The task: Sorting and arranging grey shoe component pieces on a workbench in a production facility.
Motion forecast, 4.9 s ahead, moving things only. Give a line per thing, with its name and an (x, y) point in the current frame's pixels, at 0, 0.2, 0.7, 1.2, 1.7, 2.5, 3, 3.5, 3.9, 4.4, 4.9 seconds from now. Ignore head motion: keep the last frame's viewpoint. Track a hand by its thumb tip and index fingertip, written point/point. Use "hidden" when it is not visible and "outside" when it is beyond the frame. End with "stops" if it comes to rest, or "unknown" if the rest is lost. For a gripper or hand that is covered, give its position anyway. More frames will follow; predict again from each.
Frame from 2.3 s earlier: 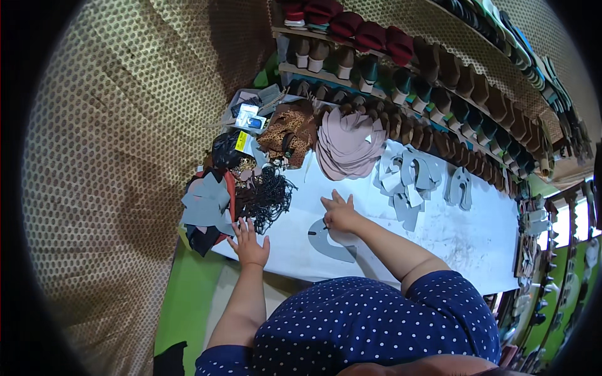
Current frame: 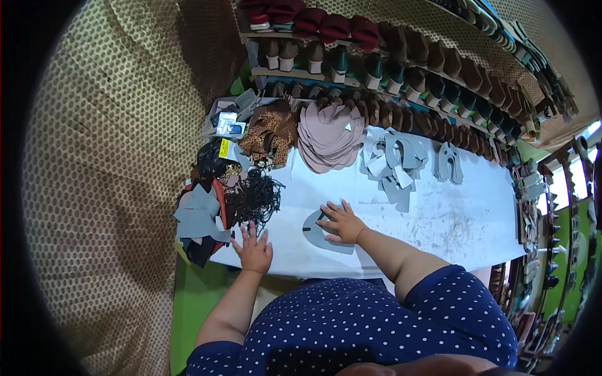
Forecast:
grey U-shaped shoe upper piece: (314, 232) (314, 232) (317, 232) (321, 235) (321, 227) stops
small black loop strip: hidden hidden hidden hidden (322, 216) (316, 220) (312, 222) (313, 224) (313, 225) (319, 219) (319, 219)
left hand: (270, 246)/(264, 230) (300, 243)/(298, 228) (315, 230)/(307, 226) (317, 226)/(311, 231) (318, 233)/(318, 226) (315, 231)/(316, 226) (316, 225)/(313, 225) (314, 228)/(312, 232) (312, 228)/(310, 233) (306, 228)/(301, 214) (323, 245)/(318, 220)

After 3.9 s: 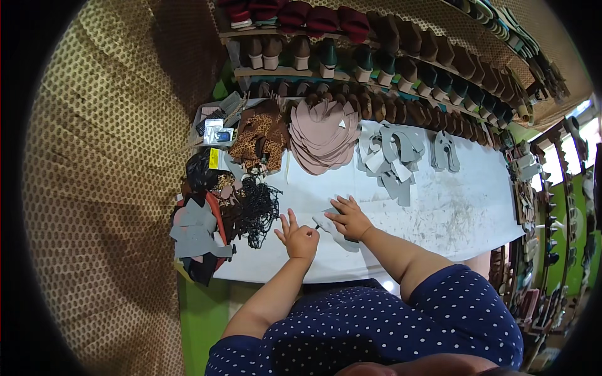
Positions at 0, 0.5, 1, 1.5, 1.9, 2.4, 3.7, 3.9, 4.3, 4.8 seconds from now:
left hand: (313, 231)/(312, 236) (308, 232)/(301, 218) (327, 247)/(319, 222) (259, 240)/(245, 232) (242, 236)/(237, 234) (304, 244)/(302, 242) (311, 239)/(304, 223) (311, 239)/(301, 223) (312, 239)/(303, 227) (318, 242)/(313, 241)
right hand: (336, 223)/(326, 215) (338, 216)/(333, 201) (334, 220)/(333, 206) (334, 221)/(334, 206) (335, 220)/(335, 205) (333, 220)/(333, 205) (323, 243)/(320, 237) (323, 244)/(320, 238) (323, 248)/(320, 240) (325, 257)/(320, 241)

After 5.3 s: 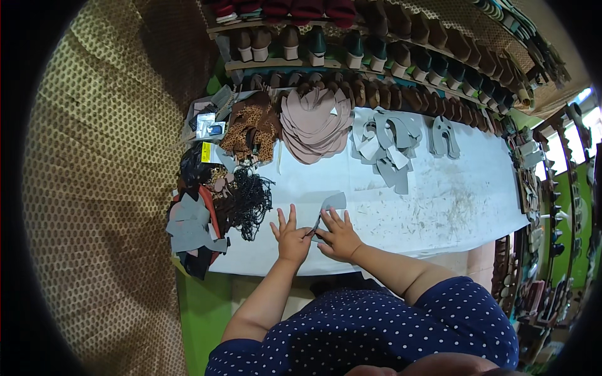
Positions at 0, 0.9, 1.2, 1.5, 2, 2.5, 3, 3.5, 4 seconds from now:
grey U-shaped shoe upper piece: (323, 214) (319, 230) (316, 231) (314, 232) (315, 234) (316, 235) (318, 232) (318, 231) (314, 229)
left hand: (313, 232)/(313, 231) (311, 230)/(310, 229) (310, 230)/(308, 231) (306, 229)/(305, 229) (295, 227)/(291, 219) (308, 246)/(290, 218) (305, 244)/(291, 219) stops
right hand: (320, 246)/(317, 232) (326, 242)/(320, 234) (324, 241)/(319, 233) (323, 239)/(319, 233) (324, 237)/(320, 224) (332, 235)/(321, 224) (342, 217)/(328, 211) (341, 221)/(332, 215) (329, 221)/(324, 217)

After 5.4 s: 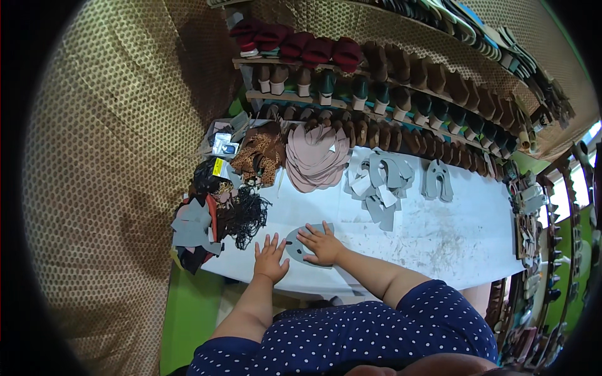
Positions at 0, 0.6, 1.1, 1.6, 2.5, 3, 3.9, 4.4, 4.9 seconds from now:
right hand: (305, 259)/(299, 236) (309, 266)/(294, 247) unknown

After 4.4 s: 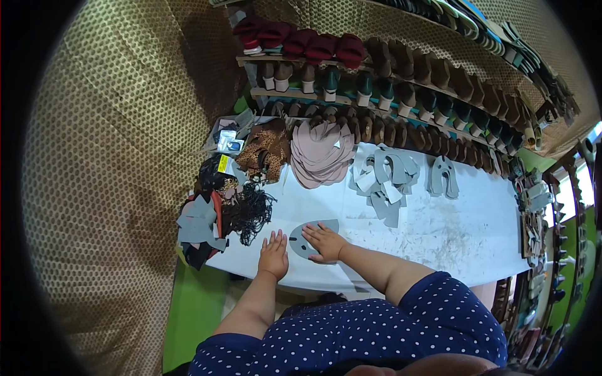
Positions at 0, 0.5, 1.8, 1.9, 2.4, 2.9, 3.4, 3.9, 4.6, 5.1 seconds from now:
grey U-shaped shoe upper piece: (299, 242) (298, 240) (310, 245) (319, 236) (442, 213) (447, 179) (440, 171) stops
grey U-shaped shoe upper piece: hidden hidden hidden hidden (390, 162) (390, 162) (390, 162) (390, 162) (390, 162) (389, 179)
left hand: (285, 254)/(285, 236) (285, 254)/(285, 236) (294, 254)/(287, 231) (293, 253)/(288, 231) (306, 237)/(283, 221) (345, 246)/(313, 214) unknown
right hand: (310, 257)/(304, 232) (314, 265)/(302, 245) (312, 235)/(312, 231) (331, 228)/(331, 223) (453, 208)/(452, 204) (446, 176)/(446, 174) (429, 172)/(439, 159) (423, 178)/(432, 165) (387, 158)/(386, 154) (396, 188)/(393, 185)

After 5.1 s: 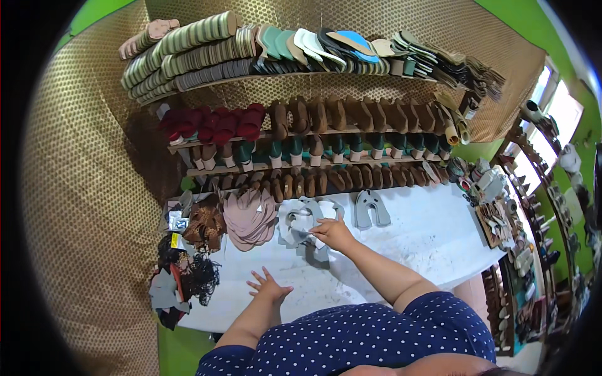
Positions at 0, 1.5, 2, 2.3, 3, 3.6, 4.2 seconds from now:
grey U-shaped shoe upper piece: (306, 228) (255, 288) (252, 292) (249, 303) stops
small black loop strip: hidden hidden hidden hidden hidden (194, 285) (211, 269)
left hand: (294, 290)/(262, 269) (263, 299)/(247, 282) (274, 311)/(254, 290) (239, 319)/(211, 308) (231, 324)/(213, 307) unknown
right hand: (315, 235)/(312, 233) (330, 290)/(331, 282) (340, 289)/(339, 281) (316, 288)/(315, 280) (216, 279)/(217, 277) (196, 284)/(195, 281) (211, 270)/(211, 269)

